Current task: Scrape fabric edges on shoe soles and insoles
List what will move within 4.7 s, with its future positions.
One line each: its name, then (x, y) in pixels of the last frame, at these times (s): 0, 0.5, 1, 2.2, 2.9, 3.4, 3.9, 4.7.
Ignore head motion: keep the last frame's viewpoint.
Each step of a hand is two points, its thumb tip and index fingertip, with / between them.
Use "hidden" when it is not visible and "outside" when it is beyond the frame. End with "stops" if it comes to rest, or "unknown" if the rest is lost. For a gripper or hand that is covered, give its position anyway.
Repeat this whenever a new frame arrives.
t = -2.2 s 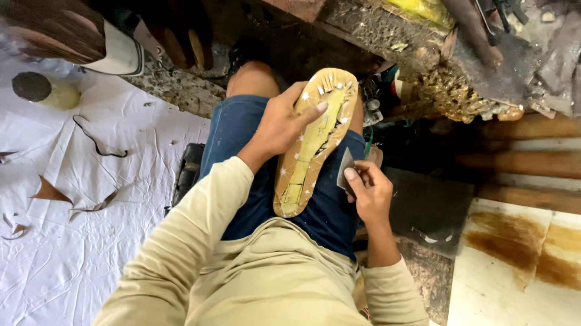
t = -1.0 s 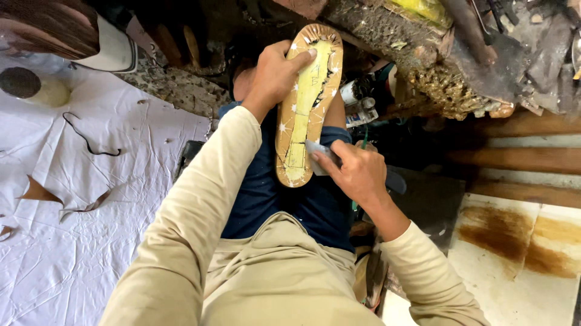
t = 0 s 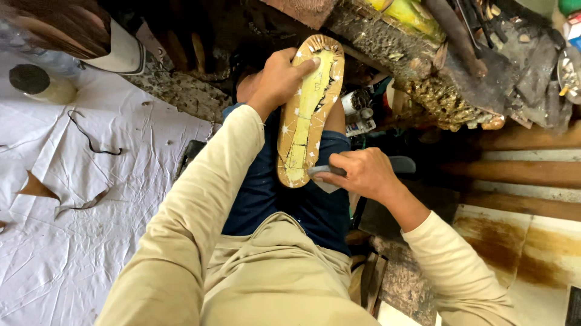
tan star-patterned shoe on wooden last: (309, 110) (312, 104) (313, 106) (297, 127) (310, 128) (302, 131) stops
wide-bladed knife with black handle: (350, 172) (412, 158) (388, 183) (495, 134) (374, 76) (368, 77) (361, 58) (362, 68)
left hand: (317, 61)/(310, 65) (313, 86)/(301, 41) (244, 139)/(255, 138) (304, 77)/(302, 56) (314, 61)/(329, 58) (301, 63)/(319, 59) stops
right hand: (317, 176)/(348, 172) (423, 141)/(403, 153) (394, 173)/(391, 161) (492, 127)/(498, 119) (354, 70)/(370, 78) (335, 73)/(366, 75) (331, 65)/(359, 60) (329, 75)/(355, 69)

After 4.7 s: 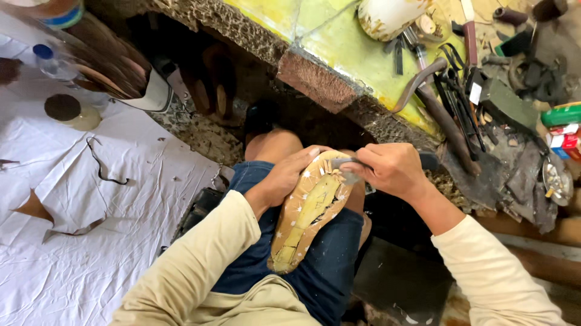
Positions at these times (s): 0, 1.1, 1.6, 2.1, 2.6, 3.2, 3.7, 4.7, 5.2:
tan star-patterned shoe on wooden last: (310, 208) (312, 201) (319, 205) (305, 210) (303, 211) (318, 214) (260, 215) (322, 205) (312, 202)
wide-bladed knife with black handle: (372, 163) (400, 222) (374, 180) (389, 161) (387, 239) (551, 159) (562, 118) (510, 232) (384, 254)
left hand: (317, 149)/(332, 147) (328, 185)/(334, 140) (324, 182)/(323, 180) (272, 194)/(273, 175) (307, 185)/(314, 183) (353, 167)/(341, 164) (210, 217)/(215, 190) (312, 206)/(315, 195) (290, 195)/(308, 199)
right hand: (343, 164)/(366, 162) (415, 201)/(411, 199) (364, 174)/(367, 176) (335, 171)/(355, 159) (414, 214)/(393, 211) (547, 164)/(541, 161) (547, 141)/(558, 120) (516, 240)/(514, 230) (387, 251)/(379, 247)

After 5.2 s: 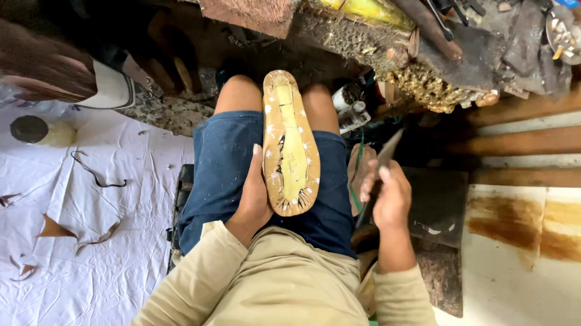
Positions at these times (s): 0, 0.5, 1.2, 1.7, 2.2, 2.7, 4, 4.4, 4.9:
tan star-patterned shoe on wooden last: (290, 143) (288, 137) (287, 139) (285, 135) (285, 136) (290, 141) (277, 151) (297, 152) (287, 124)
wide-bladed knife with black handle: (379, 174) (343, 137) (342, 160) (340, 176) (339, 189) (349, 160) (370, 164) (505, 85) (410, 141)
left hand: (261, 141)/(286, 142) (260, 142)/(285, 141) (260, 145)/(284, 140) (261, 143)/(283, 138) (261, 141)/(285, 138) (271, 147)/(280, 141) (264, 92)/(244, 60) (316, 78)/(311, 71) (227, 97)/(222, 79)
right hand: (382, 169)/(374, 169) (315, 132)/(349, 138) (314, 153)/(346, 159) (311, 170)/(345, 177) (313, 179)/(343, 190) (344, 160)/(352, 165) (375, 151)/(371, 144) (471, 100)/(504, 82) (411, 138)/(400, 139)

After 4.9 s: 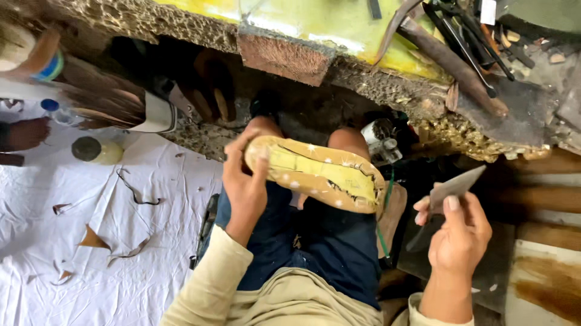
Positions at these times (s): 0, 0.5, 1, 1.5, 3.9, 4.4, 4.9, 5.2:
tan star-patterned shoe on wooden last: (315, 174) (315, 181) (308, 177) (310, 178) hidden outside outside outside
wide-bladed knife with black handle: (445, 201) (332, 159) (334, 165) (337, 161) (546, 41) stops
left hand: (259, 147)/(255, 129) (261, 154)/(270, 141) (254, 157)/(270, 146) (253, 157)/(268, 147) unknown
right hand: (447, 197)/(434, 194) (304, 150)/(336, 157) (301, 162)/(337, 165) (301, 168)/(335, 164) unknown

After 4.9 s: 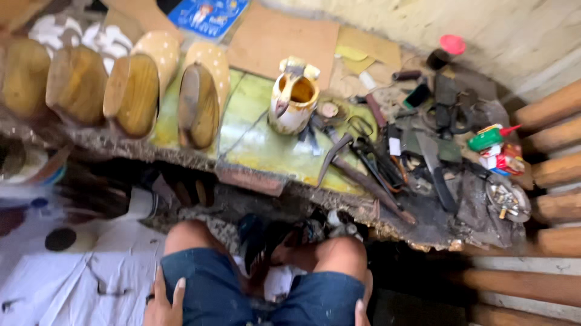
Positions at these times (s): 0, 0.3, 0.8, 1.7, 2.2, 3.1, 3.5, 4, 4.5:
white glue can with brush: (292, 103) (292, 103) hidden hidden hidden (284, 100) (384, 49) (396, 81) (396, 81)
pale wooden sole-shaped board: hidden hidden (368, 297) (356, 302) outside (214, 233) (242, 173) (262, 138) (254, 136)
left hand: (184, 279)/(160, 265) (175, 262)/(161, 255) (178, 284)/(170, 258) (309, 239)/(310, 232) (278, 292)/(278, 269) (209, 245)/(200, 229) (235, 154)/(231, 143) (260, 127)/(239, 102) (184, 145)/(167, 123)
right hand: (358, 316)/(359, 298) (339, 279)/(347, 257) outside (349, 313)/(354, 311) outside (274, 111)/(312, 63) (370, 57)/(423, 18) (405, 96)/(429, 73) (243, 202)/(251, 174)

